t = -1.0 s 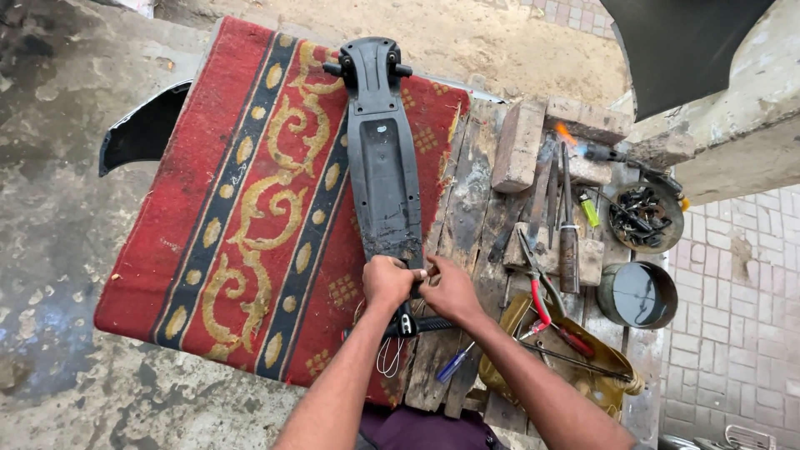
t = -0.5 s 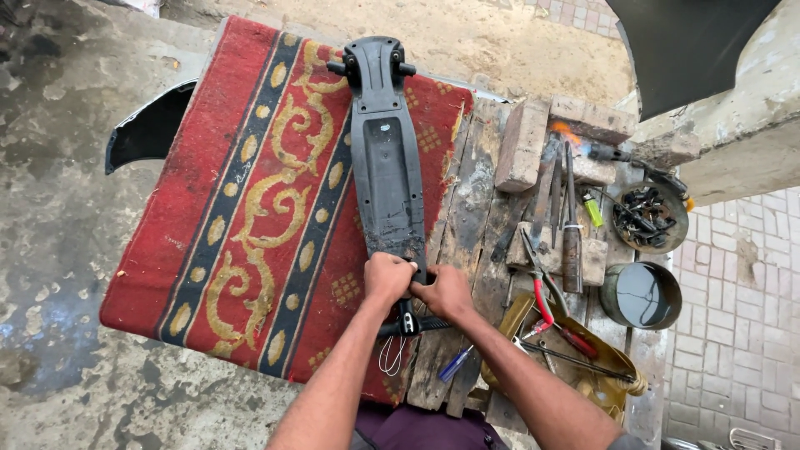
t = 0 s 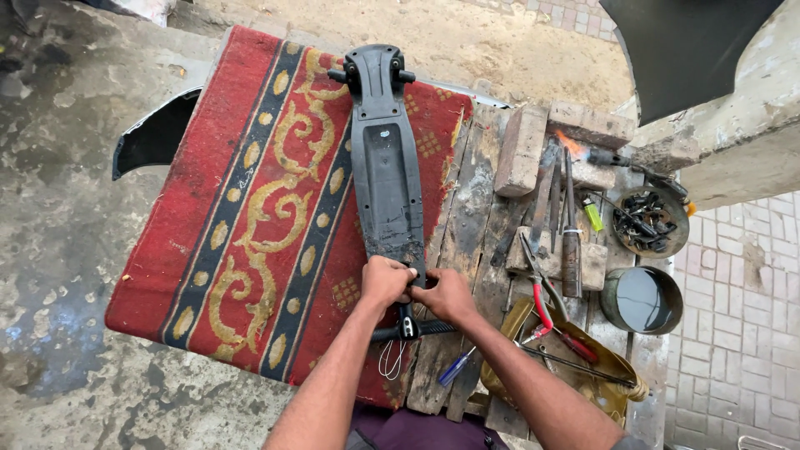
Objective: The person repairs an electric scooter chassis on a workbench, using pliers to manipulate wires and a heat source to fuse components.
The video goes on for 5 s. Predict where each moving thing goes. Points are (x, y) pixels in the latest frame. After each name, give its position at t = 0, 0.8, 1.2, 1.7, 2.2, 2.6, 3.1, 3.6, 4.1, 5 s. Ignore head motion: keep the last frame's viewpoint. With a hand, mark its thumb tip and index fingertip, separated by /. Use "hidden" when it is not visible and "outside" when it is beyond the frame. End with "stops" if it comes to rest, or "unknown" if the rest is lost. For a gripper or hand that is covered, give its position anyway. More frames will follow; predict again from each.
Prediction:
red-handled pliers: (539, 285) (542, 272) (589, 248) (638, 173) (630, 160) (629, 156) (623, 160) (625, 186) (630, 159) (620, 158)
left hand: (412, 276)/(414, 273) (433, 271)/(418, 283) (439, 269)/(422, 279) (442, 268)/(423, 275) (442, 267)/(421, 274) (441, 268)/(426, 277) (441, 267)/(424, 276) (443, 268)/(424, 273) (442, 267)/(427, 275) (443, 266)/(432, 277)
right hand: (406, 289)/(418, 290) (533, 288)/(549, 283) (571, 254)/(576, 266) (638, 188)/(629, 196) (632, 177)/(619, 176) (631, 169)/(620, 167) (615, 179)/(617, 166) (615, 191)/(606, 194) (640, 179)/(618, 162) (627, 171)/(623, 163)

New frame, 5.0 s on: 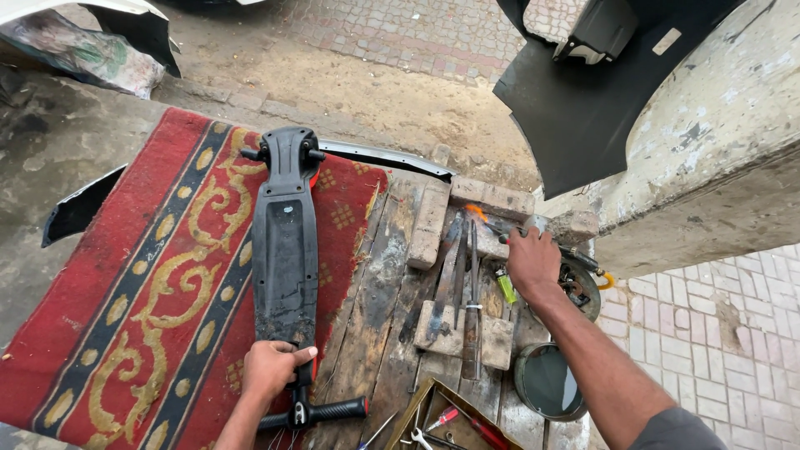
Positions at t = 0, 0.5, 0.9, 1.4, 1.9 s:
right hand: (517, 248)/(515, 239) (510, 247)/(513, 243) (520, 252)/(520, 246) (518, 256)/(519, 262) (518, 258)/(519, 257)

